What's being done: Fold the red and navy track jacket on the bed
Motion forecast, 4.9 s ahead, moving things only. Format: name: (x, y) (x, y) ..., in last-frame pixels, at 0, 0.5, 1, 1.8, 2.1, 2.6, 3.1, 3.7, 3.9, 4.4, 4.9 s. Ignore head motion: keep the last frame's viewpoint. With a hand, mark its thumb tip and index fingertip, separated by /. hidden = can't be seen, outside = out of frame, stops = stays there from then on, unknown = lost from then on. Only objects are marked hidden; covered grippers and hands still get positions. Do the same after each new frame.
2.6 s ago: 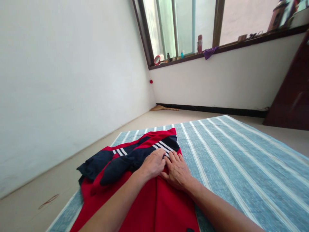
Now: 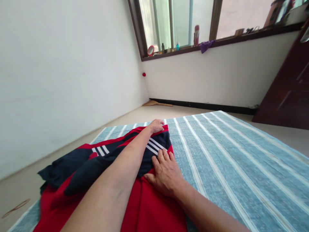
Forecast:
red and navy track jacket: (118, 180) (119, 179) (121, 178) (122, 180) (119, 178) (118, 176) (116, 177) (116, 176) (117, 175) (117, 174) (122, 179)

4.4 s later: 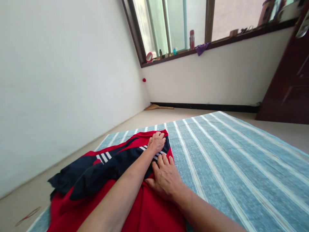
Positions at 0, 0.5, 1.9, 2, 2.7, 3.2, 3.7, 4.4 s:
red and navy track jacket: (120, 179) (125, 183) (126, 182) (123, 182) (120, 181) (121, 183) (121, 184) (121, 187)
left hand: (164, 138)/(165, 137) (148, 146)/(150, 142) (139, 143)/(143, 142) (146, 142)/(150, 141) (165, 143)/(166, 137) (164, 141)/(167, 135) (167, 140)/(168, 135) (167, 139)/(168, 137)
right hand: (144, 179)/(153, 162) (144, 181)/(153, 166) (144, 182)/(153, 160) (143, 182)/(153, 160) (143, 183)/(152, 163) (143, 183)/(152, 162) (145, 179)/(155, 158) (149, 175)/(159, 156)

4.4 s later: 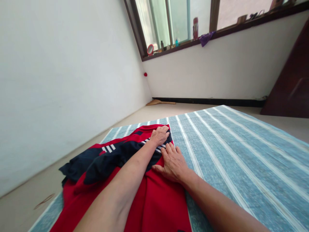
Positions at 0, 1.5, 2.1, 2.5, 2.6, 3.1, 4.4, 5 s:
red and navy track jacket: (126, 177) (129, 195) stops
left hand: (168, 133)/(169, 130) (140, 180)/(143, 178) (126, 176)/(132, 178) (122, 182)/(130, 181) (123, 183)/(131, 182) (97, 177)/(104, 163) (140, 173)/(145, 172) (143, 175)/(145, 179)
right hand: (152, 166)/(161, 149) (152, 155)/(162, 143) (151, 154)/(160, 143) (149, 157)/(160, 143) stops

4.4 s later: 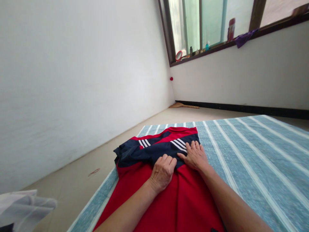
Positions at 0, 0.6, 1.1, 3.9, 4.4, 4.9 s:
left hand: (171, 165)/(175, 164) (174, 167)/(175, 171) (175, 171)/(176, 173) unknown

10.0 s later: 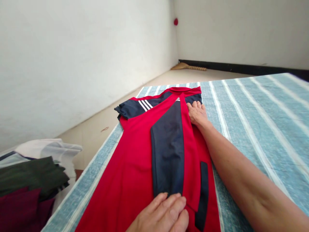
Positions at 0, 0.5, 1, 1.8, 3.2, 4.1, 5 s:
red and navy track jacket: (154, 158) (155, 153) (156, 145) (156, 139) (154, 135) (155, 132) (153, 129)
right hand: (187, 110)/(188, 106) (187, 110)/(188, 104) (187, 110)/(187, 104) (189, 111)/(186, 107) (183, 92)/(181, 90) (177, 99)/(184, 93) (197, 88)/(194, 87)

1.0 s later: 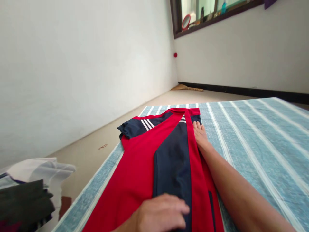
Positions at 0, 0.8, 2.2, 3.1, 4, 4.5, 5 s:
red and navy track jacket: (158, 168) (158, 160) (157, 156) (157, 152) stops
right hand: (189, 130)/(189, 124) (191, 131)/(188, 127) (185, 113)/(182, 111) (179, 119)/(185, 113) (197, 109)/(195, 107) (198, 109)/(196, 110) (194, 109)/(193, 110)

